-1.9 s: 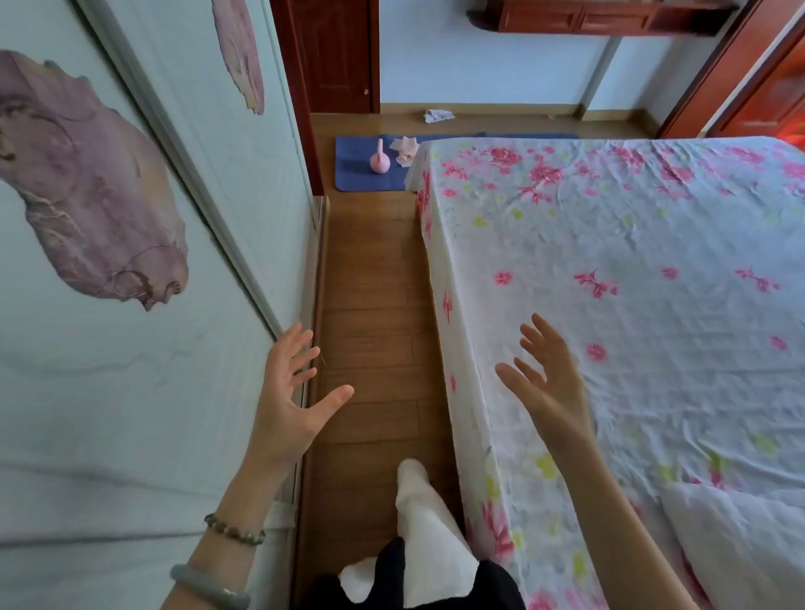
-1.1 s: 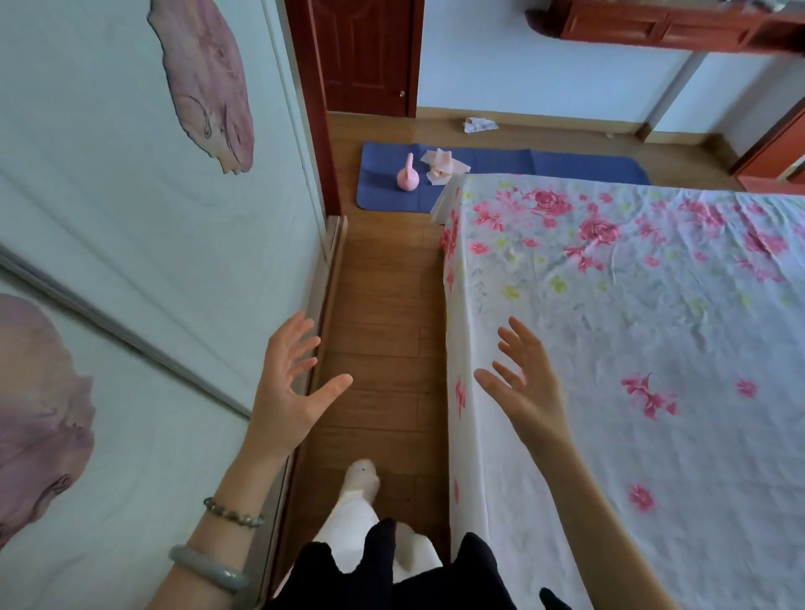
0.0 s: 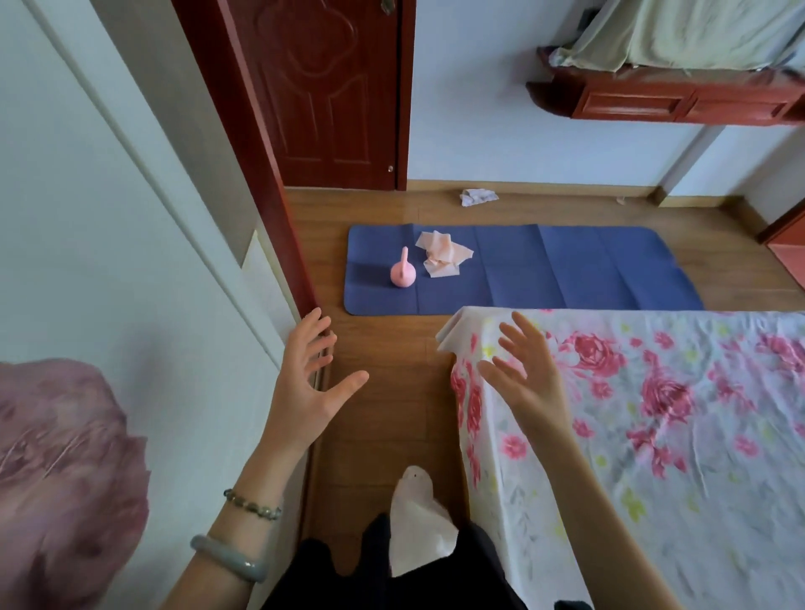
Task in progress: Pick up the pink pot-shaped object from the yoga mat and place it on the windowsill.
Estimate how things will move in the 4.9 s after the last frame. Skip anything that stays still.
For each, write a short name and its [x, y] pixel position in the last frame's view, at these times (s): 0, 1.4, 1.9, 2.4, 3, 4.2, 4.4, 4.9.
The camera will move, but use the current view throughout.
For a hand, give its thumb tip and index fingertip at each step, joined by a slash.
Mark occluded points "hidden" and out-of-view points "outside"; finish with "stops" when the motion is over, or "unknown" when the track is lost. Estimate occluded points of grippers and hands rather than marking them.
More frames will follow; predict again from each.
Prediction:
pink kettlebell: [402, 272] [402, 272] [402, 272] [402, 272] [402, 272] [426, 187] [441, 156] [503, 112]
left hand: [369, 373]/[328, 308] [380, 116]/[361, 99] [392, 138]/[378, 121] [391, 190]/[388, 176] [395, 254]/[402, 243] [415, 166]/[419, 165] [435, 134]/[433, 130] [505, 73]/[502, 70]
right hand: [477, 361]/[505, 313] [431, 122]/[449, 104] [442, 121]/[454, 103] [430, 173]/[438, 168] [407, 253]/[412, 248] [436, 171]/[433, 171] [453, 133]/[449, 133] [522, 84]/[517, 80]

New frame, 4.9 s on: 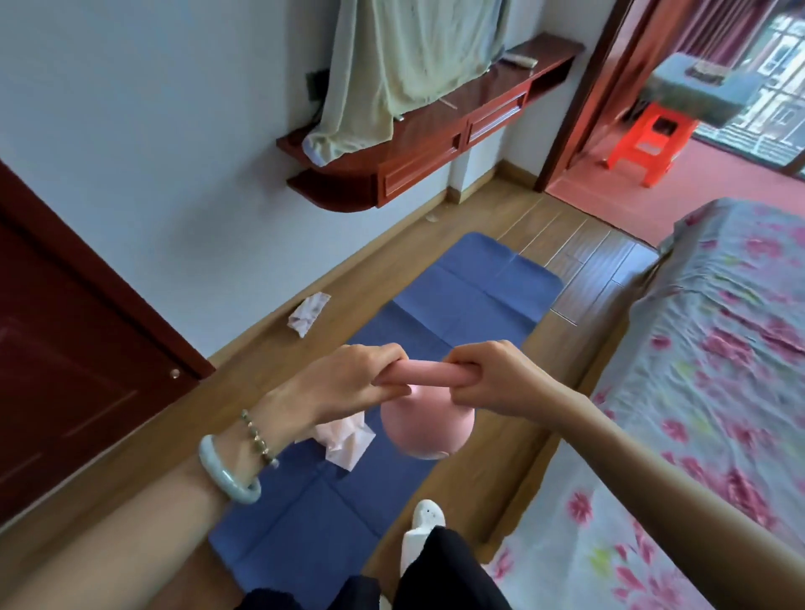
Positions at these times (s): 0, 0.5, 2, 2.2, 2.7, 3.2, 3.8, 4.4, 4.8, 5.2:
pink kettlebell: [426, 413] [573, 310] [761, 115] [768, 94] [763, 63] [793, 47] outside outside outside outside
left hand: [412, 387]/[396, 379] [571, 278]/[563, 270] [765, 88]/[766, 85] [773, 70]/[776, 64] [767, 40]/[773, 37] [797, 26]/[802, 26] outside outside outside outside
right hand: [461, 393]/[440, 382] [611, 293]/[598, 283] [789, 96]/[783, 93] [795, 78]/[789, 75] [786, 49]/[782, 45] outside outside outside outside outside

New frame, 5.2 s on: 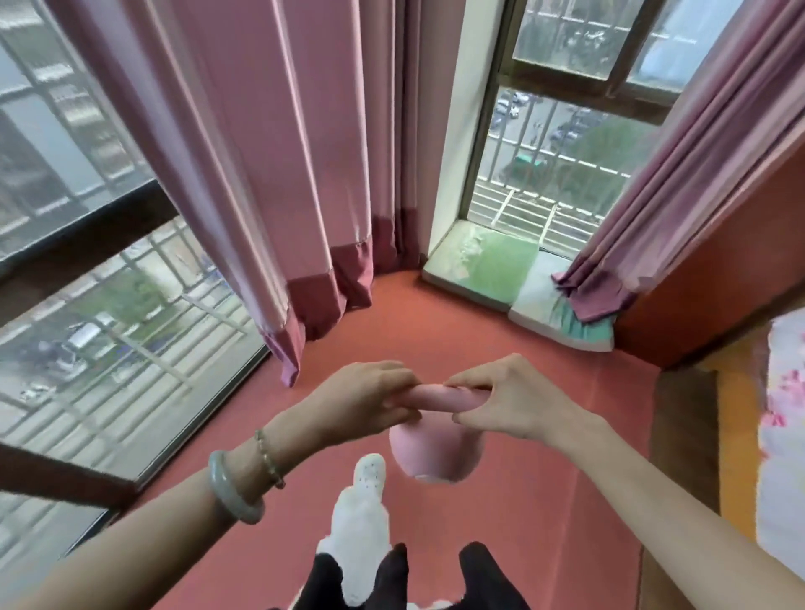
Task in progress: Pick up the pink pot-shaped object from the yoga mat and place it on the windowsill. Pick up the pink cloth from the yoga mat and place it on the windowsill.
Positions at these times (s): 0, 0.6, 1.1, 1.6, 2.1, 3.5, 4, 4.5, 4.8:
pink kettlebell: [435, 440] [436, 209] [471, 156] [501, 137] [500, 172] [473, 244] [479, 226] stops
left hand: [415, 415]/[413, 390] [430, 181]/[434, 182] [471, 135]/[471, 139] [500, 116]/[499, 126] [495, 165]/[498, 164] [455, 253]/[459, 251] [484, 203]/[485, 202] [550, 86]/[550, 75] [587, 52]/[595, 39]
right hand: [462, 419]/[444, 397] [455, 193]/[447, 180] [487, 146]/[483, 140] [514, 130]/[510, 127] [508, 165]/[506, 163] [483, 260]/[474, 256] [501, 205]/[498, 201] [568, 96]/[582, 75] [607, 63]/[634, 39]

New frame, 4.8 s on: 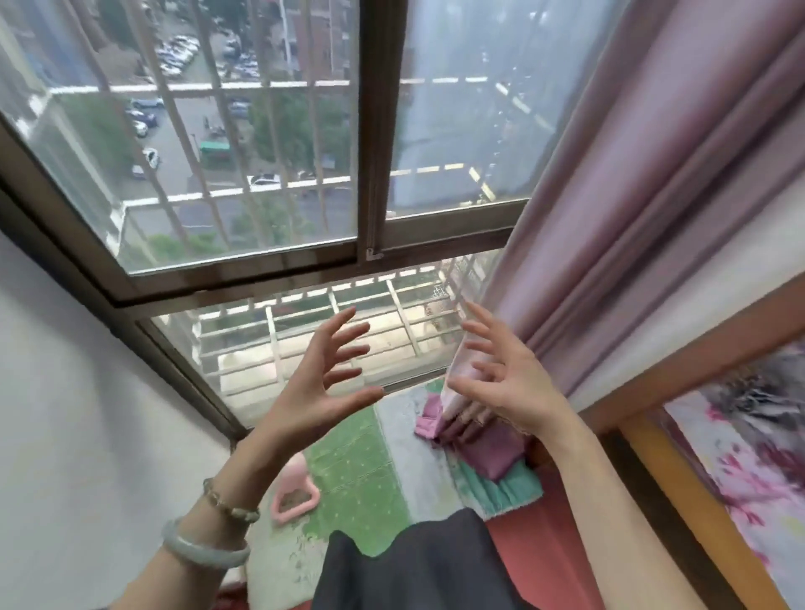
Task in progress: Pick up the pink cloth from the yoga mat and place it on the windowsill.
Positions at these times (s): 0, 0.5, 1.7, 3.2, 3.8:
left hand: [385, 393]/[359, 308] outside/[666, 459] unknown
right hand: [444, 380]/[465, 298] outside unknown

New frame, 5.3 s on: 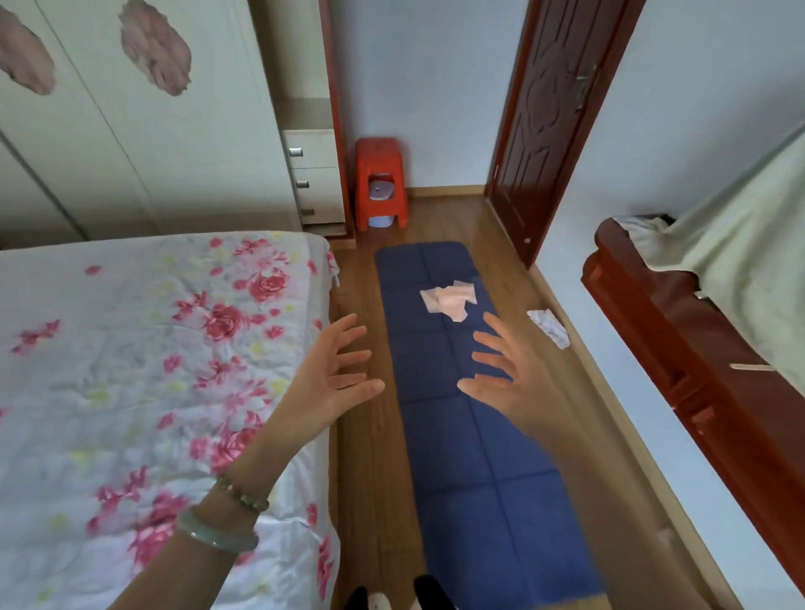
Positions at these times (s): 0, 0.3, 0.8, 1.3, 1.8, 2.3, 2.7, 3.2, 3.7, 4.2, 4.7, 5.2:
thin pale pink cloth: [449, 299] [449, 299] [449, 299] [449, 299] [449, 299] [449, 299] [449, 299] [449, 299] [452, 298] [453, 285] [471, 199] [477, 132]
left hand: [385, 379]/[361, 315] [371, 276]/[356, 237] [375, 169]/[364, 147] [385, 138]/[387, 123] [411, 131]/[419, 115] [429, 142]/[439, 132] [436, 178]/[446, 176] [440, 261]/[442, 262] [442, 295]/[440, 296] [443, 278]/[443, 279] [471, 183]/[474, 189] [484, 122]/[486, 124]
right hand: [461, 380]/[484, 314] [432, 283]/[451, 239] [419, 182]/[434, 152] [414, 143]/[434, 126] [434, 139]/[457, 127] [449, 143]/[471, 135] [456, 182]/[471, 181] [458, 270]/[466, 270] [458, 301]/[472, 305] [459, 284]/[458, 287] [477, 195]/[476, 191] [488, 109]/[488, 97]

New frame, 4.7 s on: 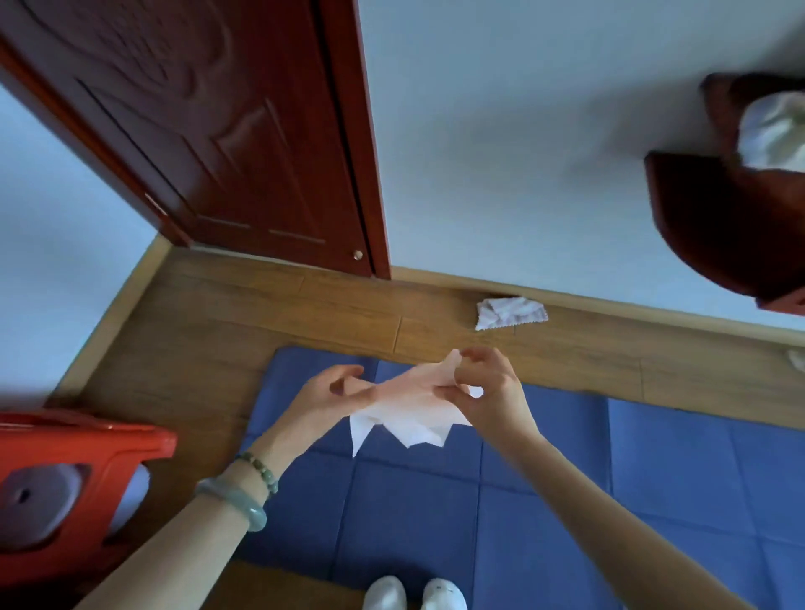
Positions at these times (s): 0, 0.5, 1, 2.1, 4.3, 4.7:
thin pale pink cloth: [410, 402] [624, 470] hidden hidden hidden hidden
left hand: [383, 391]/[369, 371] [505, 356]/[486, 328] unknown

